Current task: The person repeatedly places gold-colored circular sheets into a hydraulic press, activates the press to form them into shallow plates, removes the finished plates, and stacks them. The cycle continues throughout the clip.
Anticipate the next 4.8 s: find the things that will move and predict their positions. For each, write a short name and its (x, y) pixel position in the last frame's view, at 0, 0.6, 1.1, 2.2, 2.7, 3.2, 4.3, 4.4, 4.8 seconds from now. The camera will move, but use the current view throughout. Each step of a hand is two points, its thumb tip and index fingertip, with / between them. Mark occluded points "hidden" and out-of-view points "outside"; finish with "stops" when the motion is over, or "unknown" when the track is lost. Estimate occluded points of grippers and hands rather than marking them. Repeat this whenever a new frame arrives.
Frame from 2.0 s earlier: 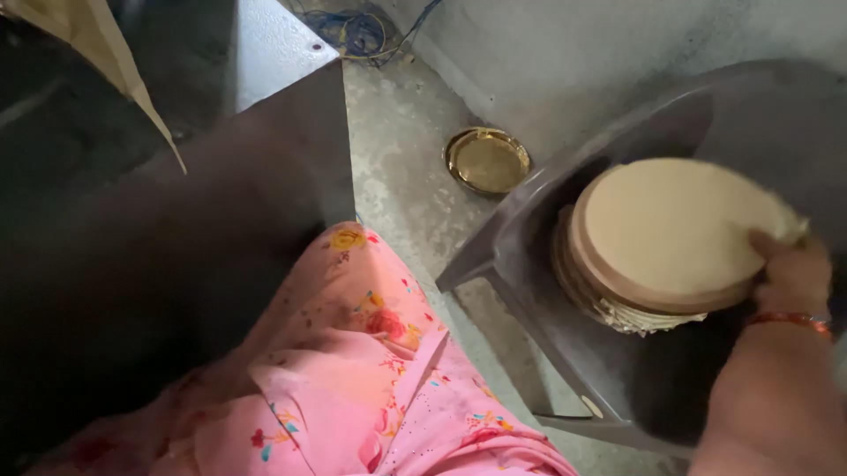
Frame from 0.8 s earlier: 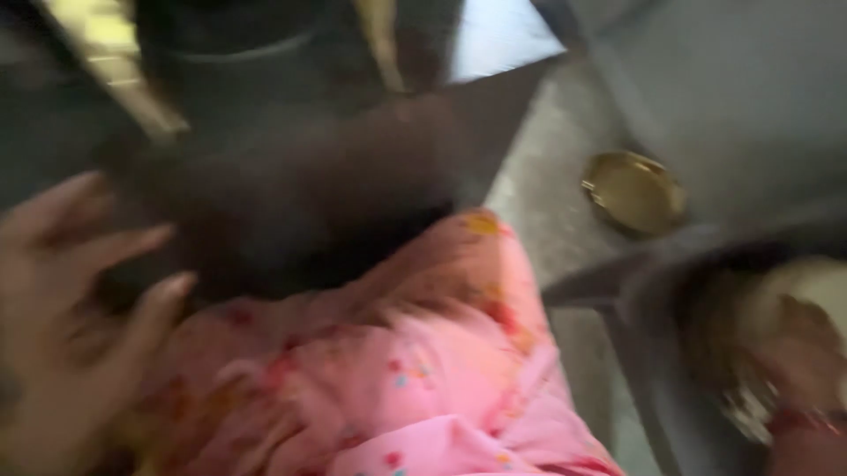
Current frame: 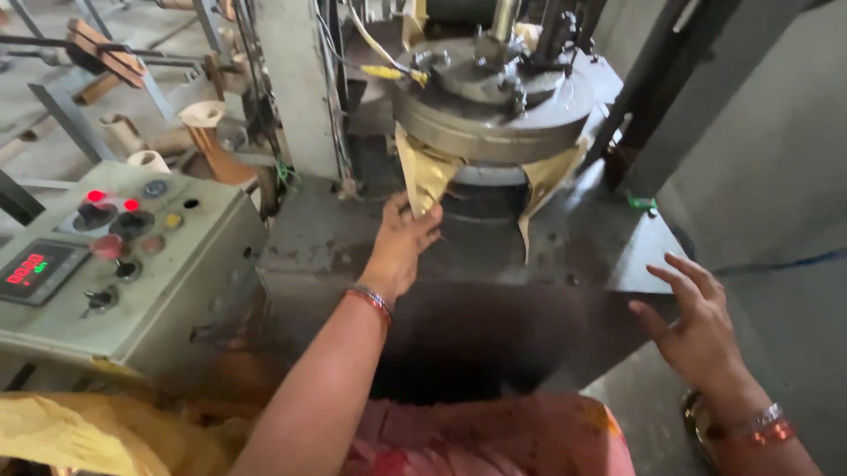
gold foil offcut: (426, 172) (426, 172) (426, 172) (570, 190) (455, 178) hidden hidden hidden hidden
left hand: (434, 209)/(414, 194) (460, 196)/(416, 141) (422, 174)/(388, 166) (559, 200)/(558, 203) (455, 221)/(453, 193) outside (400, 206)/(391, 188) (401, 205)/(392, 189) (404, 199)/(397, 189)
right hand: (636, 306)/(656, 266) (611, 240)/(629, 225) stops

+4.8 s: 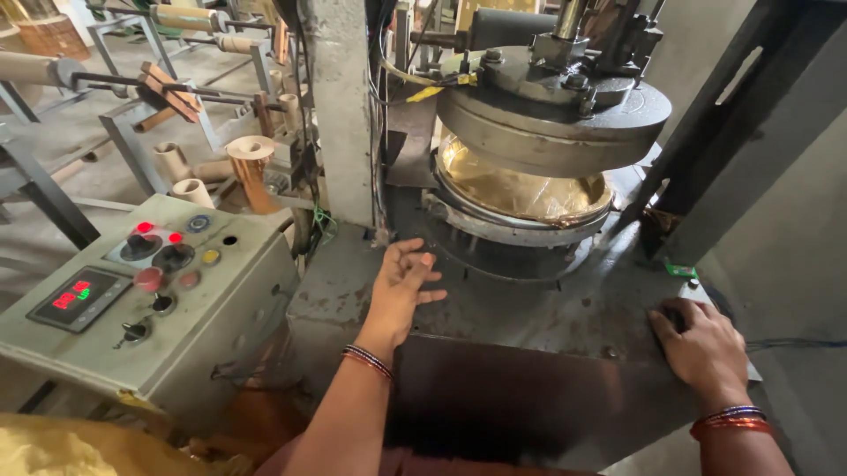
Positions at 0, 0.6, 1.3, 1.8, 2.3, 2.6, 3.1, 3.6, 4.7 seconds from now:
gold paper plate: (523, 189) (523, 356) (268, 260) (257, 301) (264, 304) stops
gold foil offcut: hidden (520, 210) (520, 210) (520, 210) (520, 210) (520, 210) (532, 221) (532, 222) (479, 228)
left hand: (428, 257)/(421, 243) (431, 327)/(425, 303) (272, 352)/(255, 345) (249, 392)/(229, 388) (318, 391)/(301, 372) (426, 329)/(414, 309) (441, 259)/(443, 249) (450, 263)/(442, 250) (442, 261)/(440, 260)
right hand: (655, 313)/(669, 301) (640, 317)/(654, 309) (653, 311)/(649, 331) (656, 312)/(655, 331) (661, 313)/(664, 324) (662, 320)/(676, 316) (658, 325)/(672, 309) stops

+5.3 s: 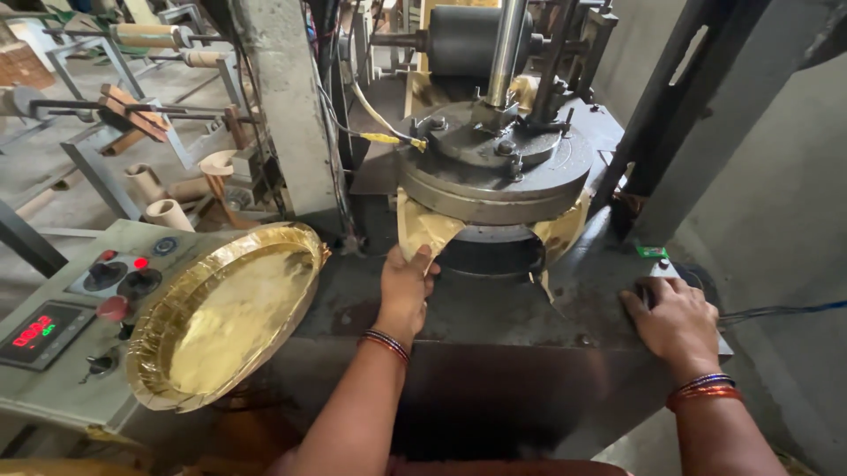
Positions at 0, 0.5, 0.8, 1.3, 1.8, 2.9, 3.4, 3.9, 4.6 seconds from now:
gold foil offcut: (430, 227) (564, 249) (565, 230) (563, 243) (61, 396) hidden hidden hidden hidden
left hand: (428, 245)/(428, 247) (539, 296)/(537, 293) (551, 258)/(540, 255) (542, 267)/(551, 259) (115, 381)/(126, 376) (392, 317)/(391, 300) (433, 305)/(432, 289) (435, 304)/(436, 290) (438, 307)/(424, 275)

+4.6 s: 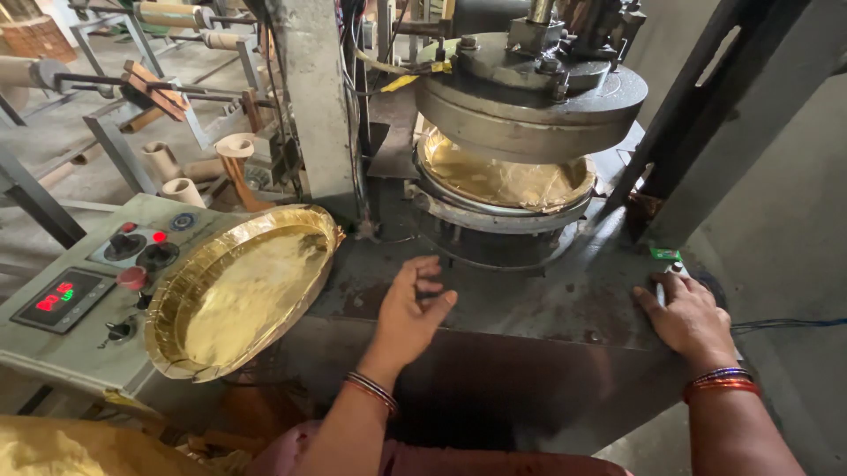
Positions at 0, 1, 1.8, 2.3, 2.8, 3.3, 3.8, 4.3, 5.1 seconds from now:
gold paper plate: (506, 175) (368, 324) (227, 291) (252, 293) (255, 288) (250, 289) (253, 282) stops
gold foil offcut: hidden (508, 203) (508, 203) (508, 203) (508, 203) (508, 203) (505, 204) (503, 216) (444, 219)
left hand: (453, 295)/(440, 262) outside/(307, 469) (280, 346)/(270, 319) (288, 341)/(283, 317) (288, 346)/(299, 319) (290, 347)/(280, 312) (432, 271)/(408, 248) (422, 251)/(418, 248) (433, 238)/(425, 239)
right hand: (636, 289)/(655, 274) (641, 289)/(663, 276) (640, 296)/(658, 288) (633, 298)/(654, 288) (643, 293)/(653, 295) (643, 294)/(638, 314) (637, 298)/(656, 288) (639, 297)/(659, 283) (637, 294)/(656, 280)

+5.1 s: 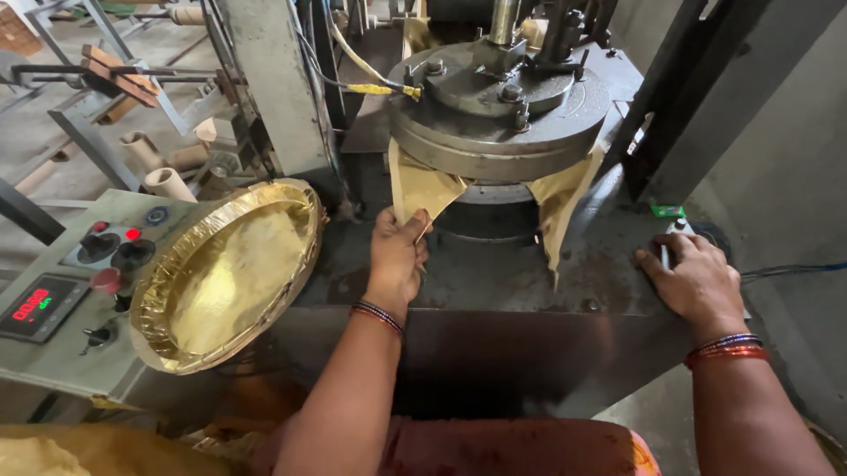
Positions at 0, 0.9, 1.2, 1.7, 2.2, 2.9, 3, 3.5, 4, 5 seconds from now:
gold foil offcut: (430, 189) (547, 191) (561, 182) (489, 196) hidden hidden hidden hidden hidden hidden
left hand: (422, 211)/(414, 212) (546, 238)/(524, 225) (577, 218)/(558, 213) (483, 232)/(487, 236) outside (203, 315)/(178, 298) (251, 308)/(233, 288) (363, 287)/(352, 260) (433, 269)/(426, 242) (458, 297)/(440, 258)

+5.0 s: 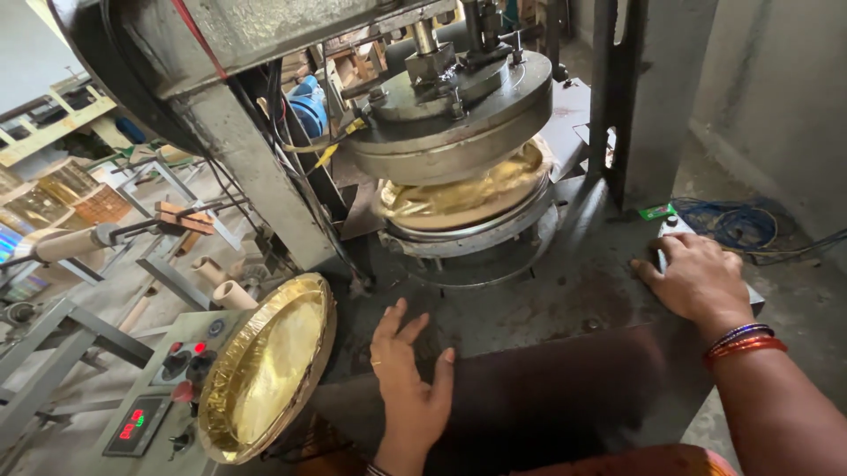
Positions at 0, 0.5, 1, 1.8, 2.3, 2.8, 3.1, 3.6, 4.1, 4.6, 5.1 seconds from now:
gold paper plate: (463, 193) (519, 312) (218, 385) (268, 361) (258, 370) stops
gold foil offcut: hidden (503, 200) (503, 200) (503, 200) (479, 216) (457, 217) (452, 221) (451, 230) (451, 236) (417, 250) (413, 254)
left hand: (447, 352)/(422, 319) (469, 410)/(471, 393) outside (347, 381)/(329, 360) (397, 289)/(403, 288) (402, 291)/(400, 294) (405, 284)/(402, 284) (403, 285)/(403, 282) (403, 285)/(403, 280) (411, 280)/(410, 276) (414, 274)/(417, 274)

